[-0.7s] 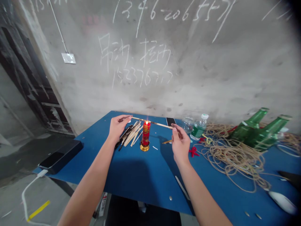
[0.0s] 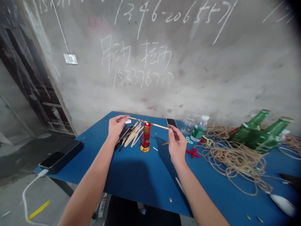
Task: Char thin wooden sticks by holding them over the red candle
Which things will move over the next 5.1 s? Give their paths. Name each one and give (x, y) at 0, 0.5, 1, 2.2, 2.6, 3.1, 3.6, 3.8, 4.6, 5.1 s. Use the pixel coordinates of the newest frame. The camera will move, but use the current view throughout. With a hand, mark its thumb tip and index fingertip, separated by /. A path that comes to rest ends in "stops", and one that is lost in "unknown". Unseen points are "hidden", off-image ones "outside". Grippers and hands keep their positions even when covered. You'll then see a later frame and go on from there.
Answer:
thin partly charred wooden stick: (149, 123) (145, 121) (141, 121) (139, 120) (137, 120) (136, 120) (136, 120) (135, 120) stops
left hand: (130, 117)/(130, 117) (126, 116)/(126, 116) (122, 116)/(123, 116) (119, 115)/(120, 116) (117, 115)/(119, 116) (116, 115)/(118, 115) (115, 115)/(117, 115) stops
right hand: (171, 129)/(169, 126) (167, 128)/(164, 124) (163, 127)/(161, 124) (158, 126)/(158, 124) (157, 126)/(155, 124) (156, 126)/(154, 124) (155, 125)/(153, 123) (154, 125)/(153, 123) (153, 125)/(151, 122) (152, 124)/(150, 122)

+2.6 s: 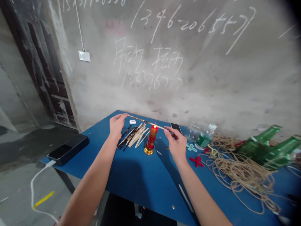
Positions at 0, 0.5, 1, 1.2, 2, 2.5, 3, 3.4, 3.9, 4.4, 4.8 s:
right hand: (166, 130)/(165, 128) (166, 130)/(163, 127) (165, 129)/(162, 126) (164, 129)/(162, 126) (163, 128)/(161, 126) (162, 128)/(160, 125) (161, 127)/(159, 125) (161, 127)/(158, 125) (161, 127)/(158, 124) (163, 128)/(162, 125) (168, 128)/(168, 125)

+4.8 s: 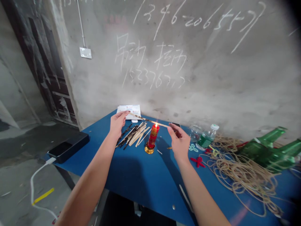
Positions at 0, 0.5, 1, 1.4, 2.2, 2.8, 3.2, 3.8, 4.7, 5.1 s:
thin partly charred wooden stick: (149, 121) (150, 122) (151, 122) (151, 122) (151, 122) (155, 123) (157, 124) (160, 126) (167, 126) (172, 127)
left hand: (129, 113)/(129, 112) (131, 112)/(132, 112) (132, 113)/(132, 111) (132, 113)/(132, 111) (131, 113)/(132, 111) (135, 114)/(135, 113) (137, 115)/(138, 114) (141, 117)/(142, 116) (147, 120)/(147, 117) (150, 123)/(151, 121)
right hand: (170, 127)/(170, 124) (171, 130)/(172, 127) (172, 131)/(173, 127) (171, 131)/(172, 128) (171, 131)/(172, 128) (176, 131)/(176, 128) (179, 131)/(179, 128) (181, 131)/(181, 127) (191, 129)/(190, 126) (195, 129)/(196, 126)

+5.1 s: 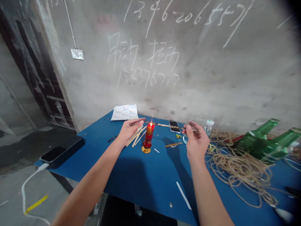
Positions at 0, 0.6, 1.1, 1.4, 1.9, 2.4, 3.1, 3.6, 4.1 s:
thin partly charred wooden stick: (165, 126) (167, 126) (172, 127) (172, 127) (173, 126) (174, 125) (172, 128) (170, 125) (160, 125)
right hand: (188, 126)/(189, 123) (192, 126)/(193, 123) (195, 127)/(196, 124) (196, 127)/(197, 124) (198, 127)/(199, 124) (197, 126)/(198, 127) (192, 127)/(194, 129) (189, 127)/(190, 129) (180, 128)/(181, 129)

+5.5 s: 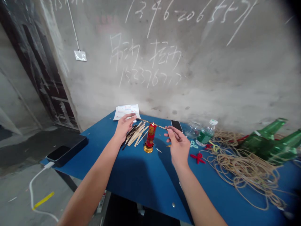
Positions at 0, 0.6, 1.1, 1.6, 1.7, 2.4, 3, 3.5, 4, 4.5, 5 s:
thin partly charred wooden stick: (152, 124) (152, 124) (150, 122) (148, 121) (148, 121) (147, 121) (146, 120) stops
left hand: (137, 116)/(136, 115) (135, 115)/(133, 117) (134, 115)/(133, 114) (132, 113)/(131, 113) (132, 113)/(131, 112) (132, 115)/(131, 112) (129, 112)/(128, 112) stops
right hand: (170, 130)/(169, 127) (169, 129)/(168, 127) (168, 129)/(165, 124) (166, 127)/(165, 124) (165, 127)/(165, 127) (162, 128)/(162, 128) (165, 127)/(164, 127) (164, 127)/(163, 128) stops

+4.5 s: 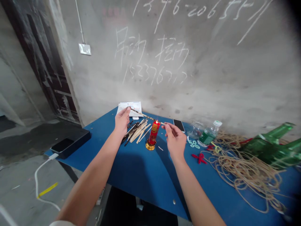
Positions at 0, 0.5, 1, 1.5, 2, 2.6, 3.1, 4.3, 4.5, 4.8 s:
thin partly charred wooden stick: (149, 117) (149, 117) (150, 118) (153, 118) (156, 119) (160, 119) (164, 121) (159, 121) (160, 121) (162, 122)
left hand: (131, 108)/(131, 109) (132, 108)/(131, 109) (133, 110)/(133, 110) (135, 110)/(134, 111) (137, 111)/(136, 113) (140, 113)/(141, 112) (141, 117)/(143, 115) (137, 114)/(140, 112) (137, 114)/(140, 112) (140, 115)/(142, 114)
right hand: (168, 125)/(165, 124) (168, 125)/(166, 124) (170, 125)/(168, 125) (173, 125)/(170, 125) (178, 126)/(174, 127) (185, 126)/(182, 126) (186, 127)/(185, 127) (180, 129)/(178, 128) (181, 128)/(180, 127) (185, 127)/(184, 127)

